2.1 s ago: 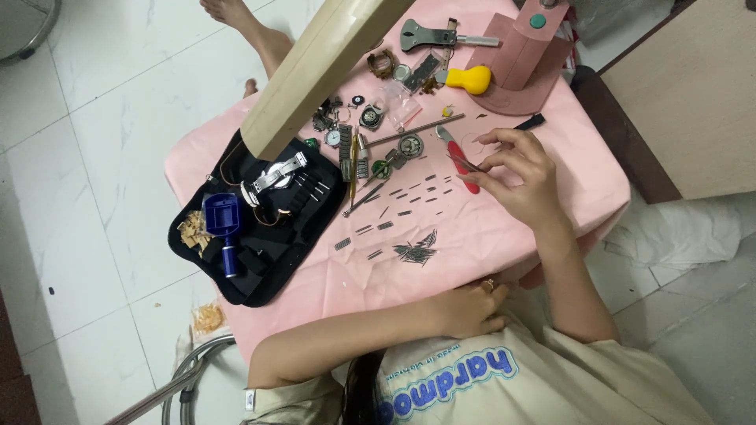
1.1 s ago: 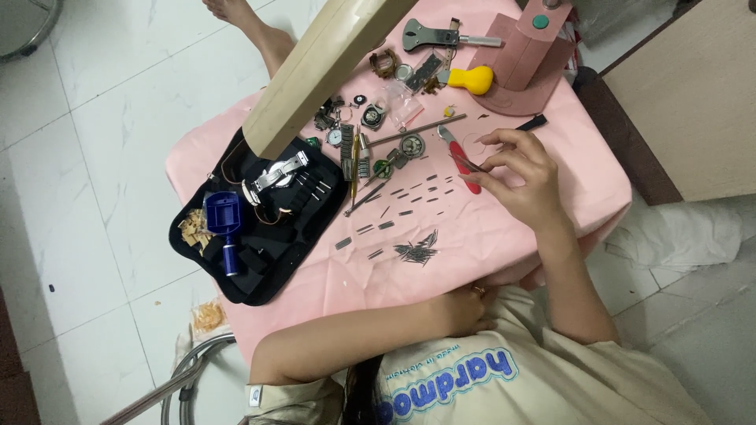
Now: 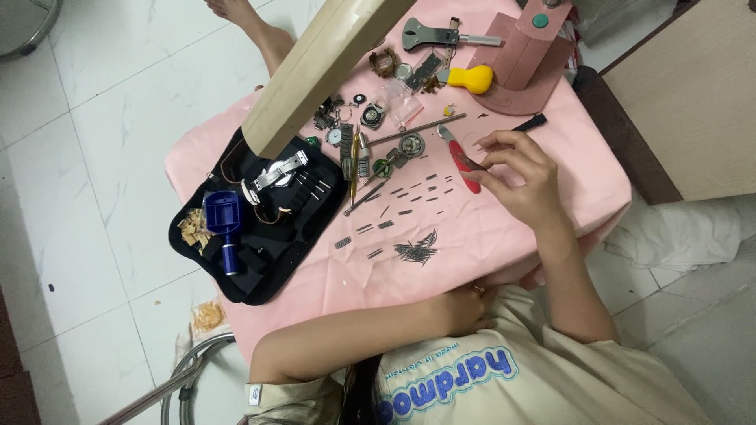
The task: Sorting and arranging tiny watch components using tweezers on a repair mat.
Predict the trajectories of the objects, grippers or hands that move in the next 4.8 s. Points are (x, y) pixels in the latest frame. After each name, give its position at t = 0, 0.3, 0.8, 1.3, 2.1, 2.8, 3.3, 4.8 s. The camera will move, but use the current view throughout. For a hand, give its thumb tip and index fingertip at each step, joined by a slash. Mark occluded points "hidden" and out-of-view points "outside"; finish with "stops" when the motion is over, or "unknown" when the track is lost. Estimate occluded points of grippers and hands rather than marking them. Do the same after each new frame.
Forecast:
metal tweezers: (476, 166) (475, 166) (486, 159) (460, 206) (459, 208) (458, 208) (456, 204) (459, 200)
right hand: (466, 170)/(482, 167) (465, 170)/(481, 168) (467, 160)/(473, 153) (445, 212)/(457, 203) (445, 213)/(459, 205) (444, 215)/(459, 207) (442, 208)/(457, 201) (442, 207)/(457, 199)

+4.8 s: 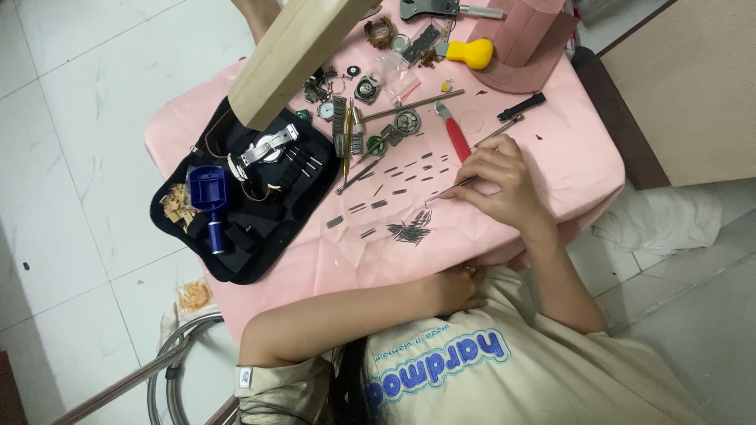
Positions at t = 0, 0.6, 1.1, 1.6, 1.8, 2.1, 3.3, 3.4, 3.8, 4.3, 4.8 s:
metal tweezers: (459, 185) (461, 190) (466, 187) (458, 196) (456, 195) (442, 186) (349, 208) (349, 208) (350, 207) (353, 203) (363, 192)
tiny dark watch pin: hidden hidden hidden hidden (425, 211) (415, 197) (333, 218) stops
right hand: (442, 192)/(457, 184) (449, 193)/(466, 186) (452, 191)/(468, 185) (444, 196)/(462, 189) (445, 195)/(462, 188) (422, 188)/(439, 180) (335, 212)/(351, 199) (335, 211)/(351, 200) (336, 211)/(352, 200) (338, 208)/(354, 195) (350, 197)/(367, 183)

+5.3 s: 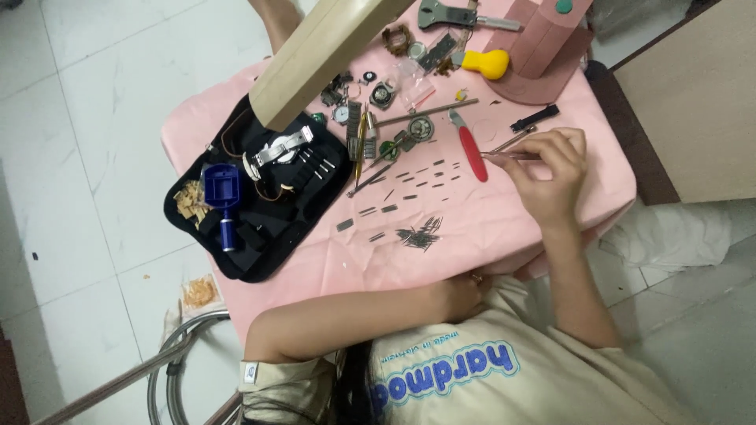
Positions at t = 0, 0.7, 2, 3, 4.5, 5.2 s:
metal tweezers: (510, 155) (505, 159) (508, 159) (517, 154) (464, 190) (460, 197)
right hand: (492, 158)/(512, 153) (485, 159)/(505, 155) (489, 164)/(507, 155) (493, 156)/(512, 149) (449, 193)/(466, 186) (451, 201)/(465, 195)

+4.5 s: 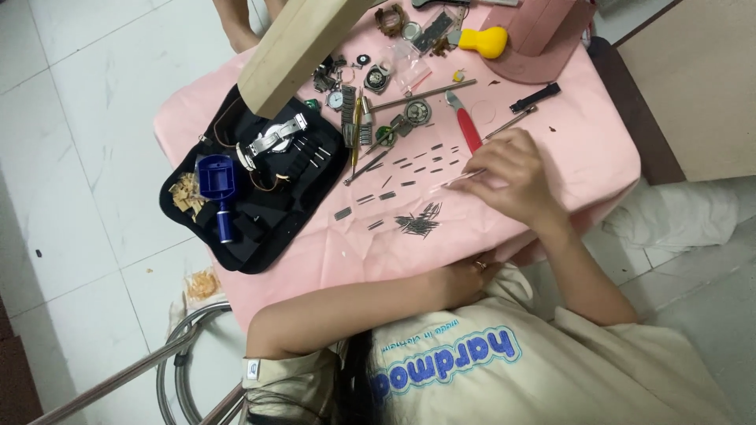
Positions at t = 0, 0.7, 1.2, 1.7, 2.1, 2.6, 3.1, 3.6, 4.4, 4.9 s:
metal tweezers: (464, 178) (460, 186) (466, 182) (486, 159) (491, 142) stops
tiny dark watch pin: hidden (431, 203) (435, 199) (456, 171) (457, 154) stops
right hand: (448, 181)/(466, 173) (451, 190)/(465, 183) (461, 183)/(475, 175) (473, 162)/(491, 154) (476, 144)/(499, 135) (476, 143)/(498, 135) (481, 142)/(501, 132) (480, 140)/(499, 135) (477, 142)/(498, 134) (475, 142)/(494, 137)

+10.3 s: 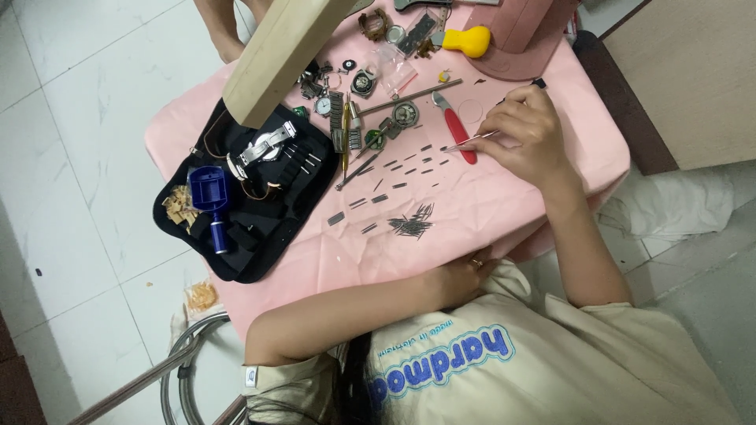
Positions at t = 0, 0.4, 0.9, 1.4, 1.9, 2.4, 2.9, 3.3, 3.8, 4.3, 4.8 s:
metal tweezers: (476, 138) (482, 135) (481, 134) (478, 140) (477, 139) (471, 154) (468, 159) (476, 140) stops
tiny dark watch pin: (445, 150) (450, 145) (449, 146) (449, 151) (445, 151) (444, 171) (440, 175) (447, 152) stops
right hand: (464, 139)/(482, 135) (470, 135)/(488, 131) (467, 136)/(486, 131) (466, 140)/(485, 135) (465, 139)/(483, 134) (458, 159)/(474, 150) (455, 163)/(470, 155) (463, 140)/(482, 135) stops

